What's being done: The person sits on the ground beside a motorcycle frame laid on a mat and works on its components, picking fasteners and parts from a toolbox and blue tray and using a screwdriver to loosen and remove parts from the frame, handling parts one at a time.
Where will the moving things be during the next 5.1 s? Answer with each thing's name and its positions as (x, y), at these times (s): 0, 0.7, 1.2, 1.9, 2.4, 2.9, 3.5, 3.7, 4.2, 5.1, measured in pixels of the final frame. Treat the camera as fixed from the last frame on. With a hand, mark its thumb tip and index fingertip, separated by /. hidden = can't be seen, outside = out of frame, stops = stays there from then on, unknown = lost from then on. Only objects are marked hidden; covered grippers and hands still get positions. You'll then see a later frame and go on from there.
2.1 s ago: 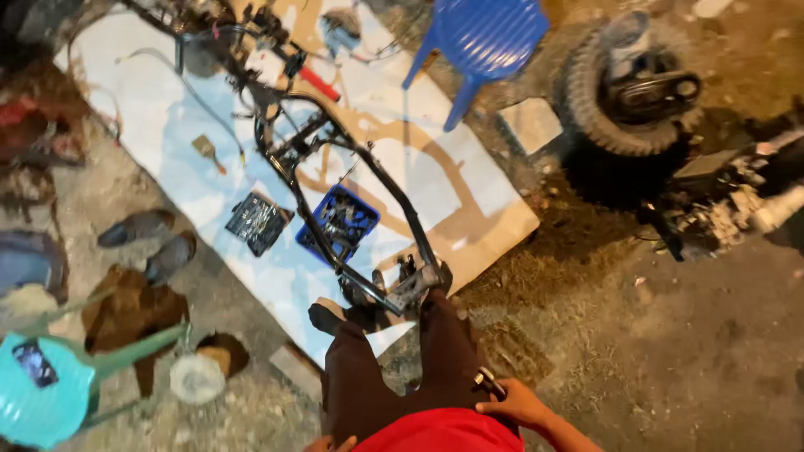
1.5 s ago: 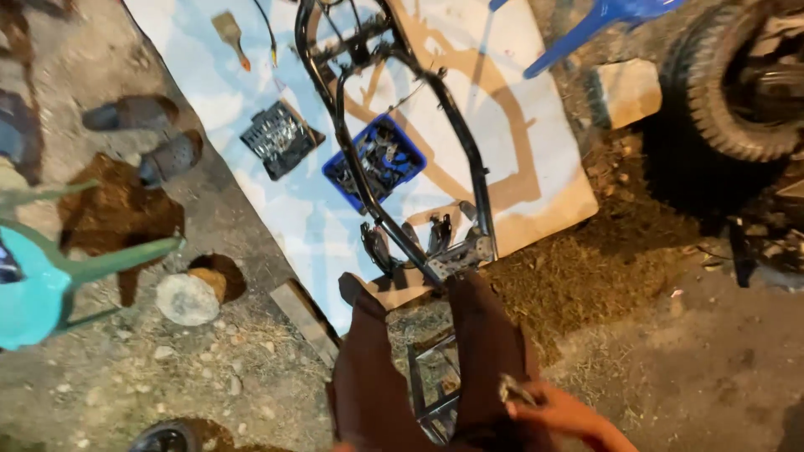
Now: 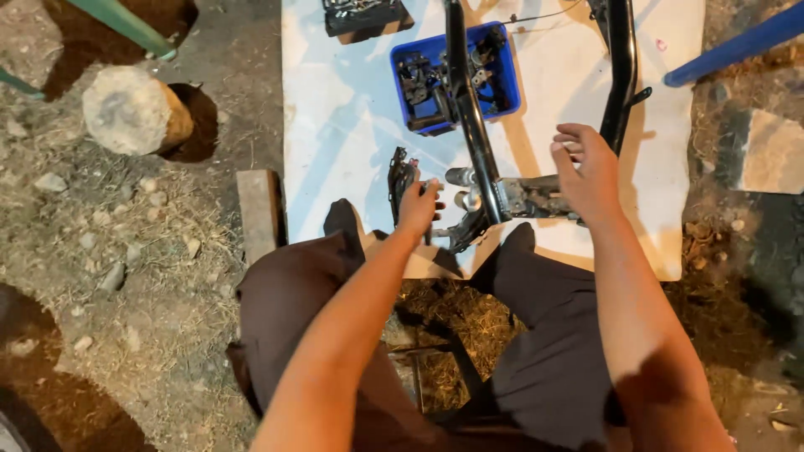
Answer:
ratchet wrench with black handle: (427, 207) (441, 197) (448, 195) (450, 189) (449, 188) (413, 185) (276, 152) (292, 150) (325, 130) (334, 126)
left hand: (436, 180)/(438, 187) (447, 185)/(452, 186) (455, 185)/(451, 188) (455, 184)/(454, 173) (453, 180)/(456, 175) (428, 176)/(428, 179) (293, 145)/(292, 152) (303, 137)/(308, 141) (340, 119)/(340, 132) (350, 115)/(345, 120)
right hand: (555, 145)/(561, 128) (532, 166)/(538, 159) (529, 161)/(533, 161) (530, 160)/(535, 163) (531, 162)/(537, 165) (529, 159)/(537, 160) (521, 160)/(530, 159) (523, 162)/(529, 162) (499, 173)/(502, 171) (502, 166)/(512, 176)

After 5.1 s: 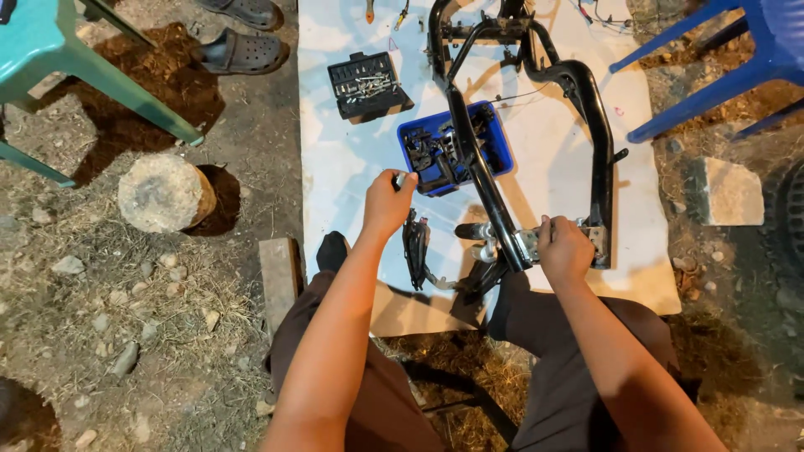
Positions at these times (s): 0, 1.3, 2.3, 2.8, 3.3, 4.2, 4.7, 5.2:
ratchet wrench with black handle: (398, 183) (295, 188) (282, 190) (316, 209) (348, 213) (332, 206) (338, 211) (337, 212)
black socket set case: (367, 87) (371, 77) (362, 173) (374, 208) (373, 199) stops
small metal socket: hidden hidden hidden hidden (369, 223) (378, 242) (383, 209) hidden
left hand: (416, 174)/(406, 180) (306, 182)/(280, 170) (293, 185)/(271, 171) (324, 203)/(314, 198) (365, 221)/(351, 210) (337, 206)/(329, 203) (343, 213)/(330, 209) (343, 216)/(331, 210)
right hand: (544, 218)/(553, 227) (369, 136)/(379, 118) (361, 235)/(367, 207) (374, 265)/(378, 247) (377, 233)/(370, 232) (381, 243)/(379, 239) (383, 206)/(383, 205) (380, 212)/(385, 208)

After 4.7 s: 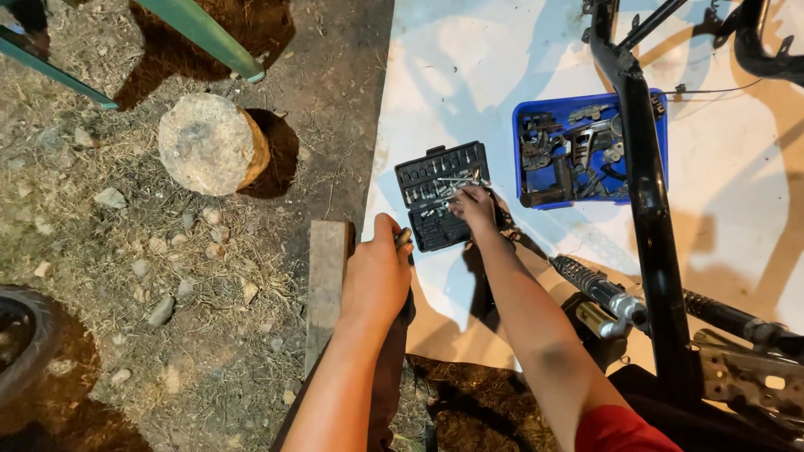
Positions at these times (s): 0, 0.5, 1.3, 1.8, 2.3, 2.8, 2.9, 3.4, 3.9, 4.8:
ratchet wrench with black handle: (401, 239) (400, 239) (431, 246) (472, 264) (496, 261) (509, 265) (509, 263) (505, 264) stops
small metal socket: hidden hidden (461, 245) (525, 302) (567, 278) (569, 278) (570, 279) (573, 282) stops
left hand: (407, 243)/(392, 233) (407, 246)/(392, 235) (438, 253)/(422, 239) (483, 277)/(471, 258) (506, 274)/(494, 254) (519, 277)/(509, 255) (516, 275)/(505, 256) (513, 275)/(501, 255) (518, 282)/(507, 261) (512, 283)/(501, 262)
right hand: (458, 193)/(458, 191) (452, 197)/(459, 193) (468, 252)/(467, 240) (536, 309)/(535, 301) (572, 280)/(575, 277) (576, 280)/(580, 275) (577, 279)/(584, 274) (584, 283)/(587, 272) stops

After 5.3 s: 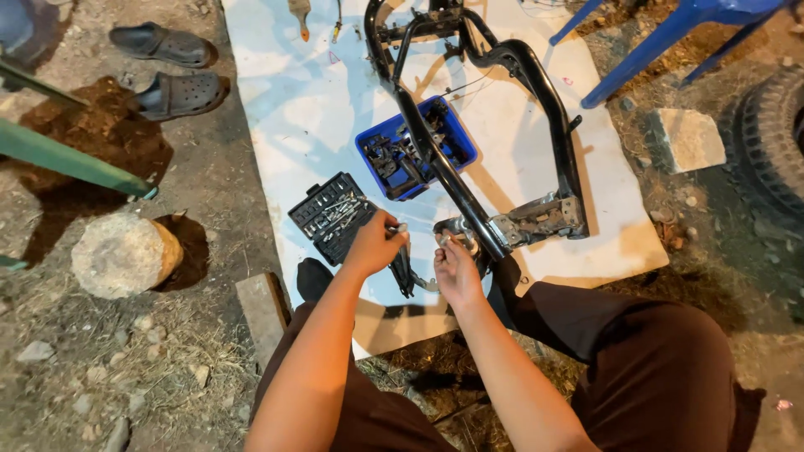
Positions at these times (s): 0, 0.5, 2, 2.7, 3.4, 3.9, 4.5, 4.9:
ratchet wrench with black handle: (393, 230) (411, 231) (423, 246) (445, 262) (449, 244) stops
left hand: (406, 234)/(392, 224) (423, 236)/(421, 231) (437, 248)/(428, 241) (451, 241)/(442, 235) (459, 231)/(449, 230) stops
right hand: (450, 241)/(446, 235) (437, 246)/(444, 238) (450, 241)/(441, 258) (555, 201)/(544, 205) (553, 202)/(539, 206) stops

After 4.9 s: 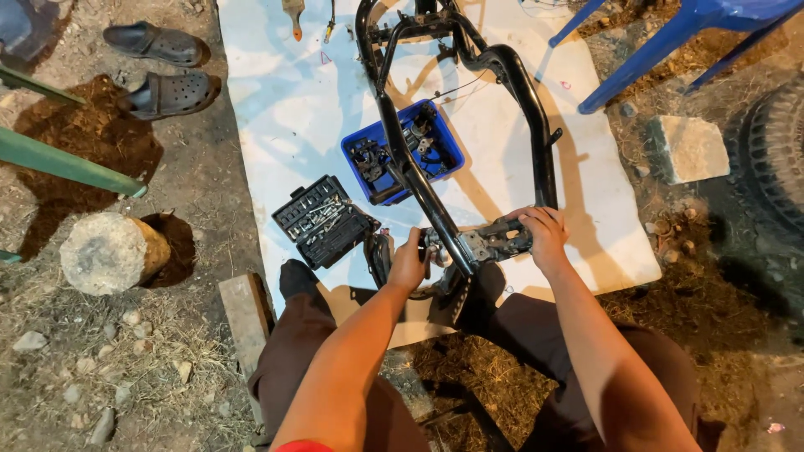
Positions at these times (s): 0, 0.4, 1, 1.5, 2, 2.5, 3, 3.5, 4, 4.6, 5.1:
left hand: (431, 248)/(424, 235) (432, 238)/(421, 237) (432, 236)/(424, 237) (430, 232)/(433, 240) (425, 238)/(434, 239) (425, 236)/(429, 243) (422, 253)/(419, 241) (431, 244)/(422, 241) (430, 241)/(427, 240) (420, 238)/(418, 243) (418, 241)/(415, 249)
right hand: (523, 219)/(510, 222) (523, 221)/(508, 224) (523, 221)/(509, 223) (524, 221)/(509, 224) (521, 220)/(506, 223) (521, 220)/(505, 223) (523, 220)/(507, 224) (524, 218)/(509, 221) (571, 248)/(578, 242) (421, 269)/(415, 273) (418, 267)/(424, 281)

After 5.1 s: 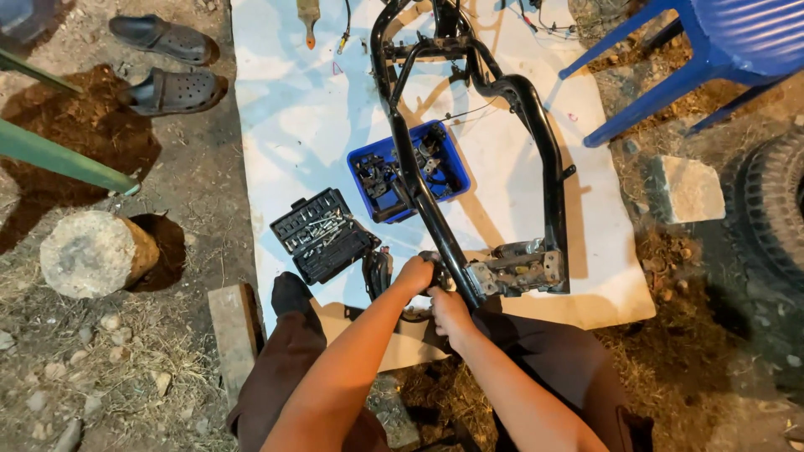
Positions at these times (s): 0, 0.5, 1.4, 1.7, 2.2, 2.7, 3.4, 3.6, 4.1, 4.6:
ratchet wrench with black handle: (433, 284) (433, 279) (431, 288) (431, 301) (432, 299) (439, 299) (445, 303) (447, 302) (451, 279) (447, 299)
left hand: (430, 259)/(426, 265) (433, 254)/(437, 266) (436, 257)/(434, 273) (428, 265)/(432, 272) (427, 264)/(427, 274) (434, 260)/(433, 263) (442, 262)/(435, 262) (443, 262)/(437, 261) (437, 260)/(443, 272) (436, 272)/(436, 270)
right hand: (432, 288)/(438, 303) (440, 283)/(426, 294) (430, 296)/(424, 310) (429, 319)/(436, 305) (426, 309)/(438, 296) (435, 308)/(445, 294) (442, 310)/(443, 305) (443, 305)/(436, 313) (453, 274)/(450, 272) (446, 311)/(445, 312)

